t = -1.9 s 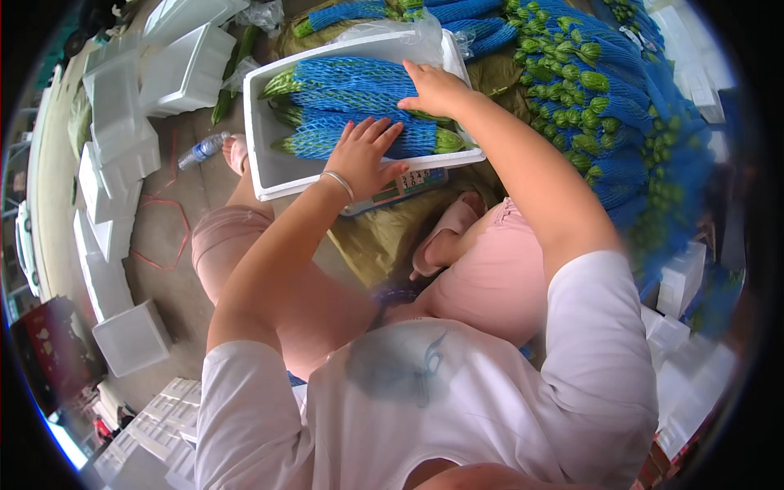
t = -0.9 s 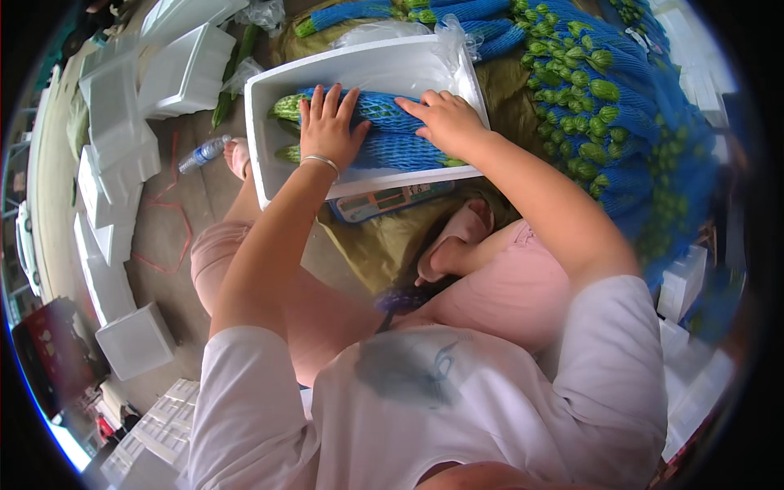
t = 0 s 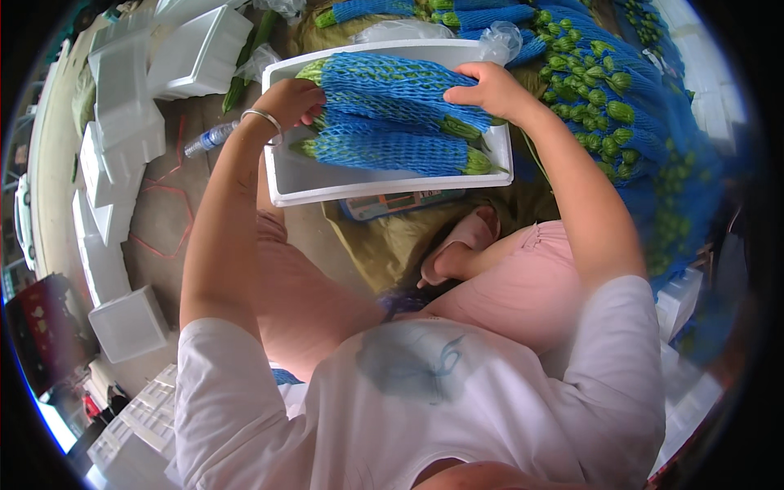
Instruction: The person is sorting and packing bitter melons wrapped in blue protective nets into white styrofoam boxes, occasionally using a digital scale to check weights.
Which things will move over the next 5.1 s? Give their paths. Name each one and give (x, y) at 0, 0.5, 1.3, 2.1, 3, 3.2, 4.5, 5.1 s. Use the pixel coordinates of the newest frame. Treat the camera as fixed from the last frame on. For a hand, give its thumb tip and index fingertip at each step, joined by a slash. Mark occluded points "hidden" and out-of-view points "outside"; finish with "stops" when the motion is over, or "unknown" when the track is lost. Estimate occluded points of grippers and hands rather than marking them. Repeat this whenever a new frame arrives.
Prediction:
bitter melon in blue net: (394, 81) (425, 75) (384, 83) (396, 83) (394, 81) hidden hidden (388, 83)
bitter melon in blue net: (390, 113) (398, 107) (394, 112) (399, 115) (395, 111) hidden hidden (372, 108)
left hand: (321, 94)/(323, 103) (372, 105)/(360, 85) (360, 104)/(341, 92) (353, 94)/(325, 69) (354, 97)/(326, 68) unknown
right hand: (446, 98)/(448, 88) (481, 86)/(472, 92) (419, 102)/(431, 79) (486, 169)/(494, 159) (493, 160)/(502, 169) (496, 154)/(494, 153) (487, 122)/(485, 121) (477, 134)/(471, 130)

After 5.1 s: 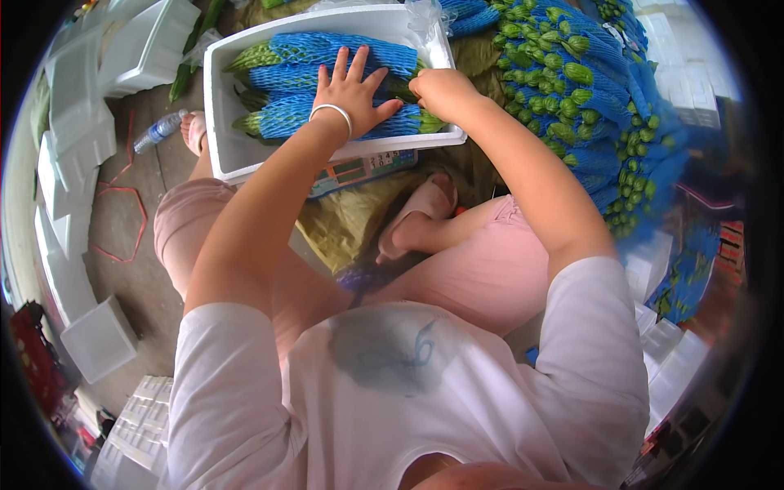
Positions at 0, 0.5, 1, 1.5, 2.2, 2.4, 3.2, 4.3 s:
white styrofoam box: (331, 91) (331, 91) (333, 84) (272, 92) (149, 251) (209, 407) (300, 472) hidden
left hand: (396, 102)/(382, 66) (376, 83)/(362, 52) (233, 126)/(225, 120) (192, 163)/(192, 157) unknown
right hand: (426, 98)/(420, 96) (436, 87)/(431, 88) (456, 98)/(454, 88) (424, 34)/(422, 35) (249, 6)/(246, 19) (144, 68)/(149, 84) outside (384, 50)/(379, 38)

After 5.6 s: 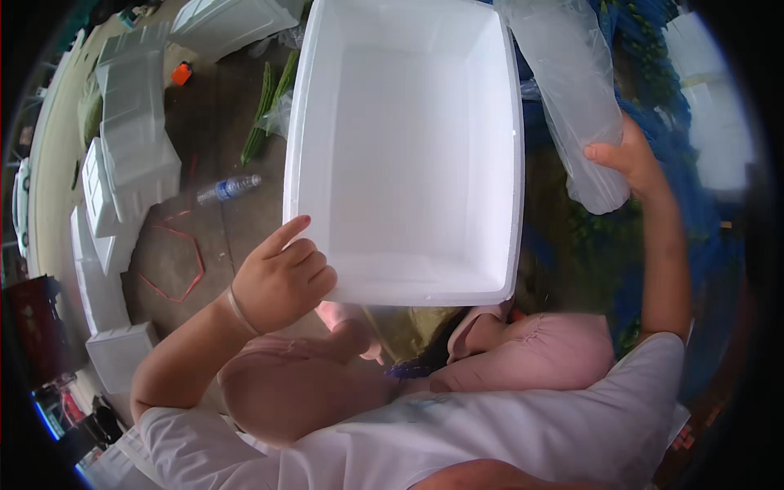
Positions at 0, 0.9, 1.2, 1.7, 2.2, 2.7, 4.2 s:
white styrofoam box: (404, 153) (448, 242) (451, 241) (446, 238) (440, 239) (439, 241) (435, 228)
ice bottle in clear plastic bag: (573, 104) (445, 207) (465, 225) stops
bitter melon in blue net: hidden hidden hidden hidden (666, 214) (672, 191) (461, 276)
left hand: (313, 283)/(315, 278) (436, 317)/(445, 301) (440, 314)/(434, 301) (429, 317)/(433, 301) (424, 318)/(429, 306) (431, 313)/(440, 299) (433, 272)/(425, 249)
right hand: (591, 149)/(577, 103) (449, 209)/(442, 199) (602, 184)/(596, 190) (639, 193)/(611, 191) (652, 194)/(630, 185) (680, 198)/(666, 189) (637, 252)/(622, 259)

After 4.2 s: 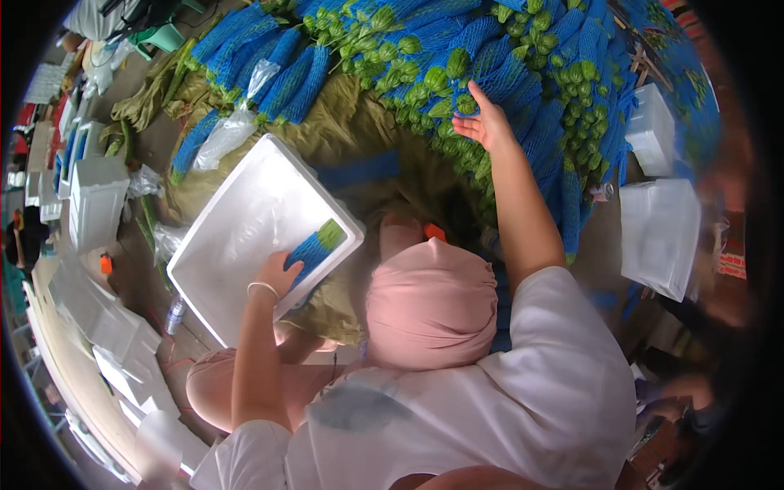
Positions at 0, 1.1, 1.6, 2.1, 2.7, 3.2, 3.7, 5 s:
bitter melon in blue net: (488, 59) (282, 241) hidden hidden (288, 250) hidden hidden hidden
bitter melon in blue net: hidden (573, 207) (567, 214) (512, 125) (252, 262) hidden hidden hidden
bitter melon in blue net: hidden hidden (582, 224) (571, 231) (581, 188) (247, 262) (275, 254) (266, 247)
left hand: (299, 265)/(289, 251) (258, 268)/(249, 254) (378, 221)/(389, 211) (448, 101)/(447, 95) (231, 302)/(224, 267) (285, 289)/(271, 262) (279, 265)/(259, 239) (256, 260)/(246, 237)
right hand: (472, 85)/(481, 102) (512, 170)/(531, 155) (557, 232)/(569, 230) (556, 240)/(567, 248) (585, 214)/(595, 211) (294, 230)/(256, 219) (290, 218)/(275, 194) (534, 211)/(551, 234)

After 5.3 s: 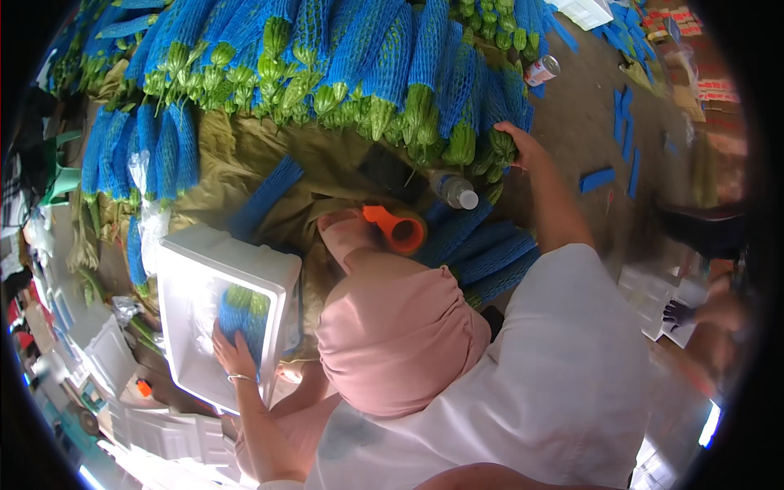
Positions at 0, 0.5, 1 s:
bitter melon in blue net: (233, 321) (237, 321) (233, 338)
bunch of netted bitter melons: (508, 104) (522, 113) (168, 296)
left hand: (236, 334)/(215, 320) (241, 332)/(219, 319) (255, 321)/(222, 316)
right hand: (496, 125)/(496, 131) (533, 154)/(517, 154) (231, 285)/(194, 227)

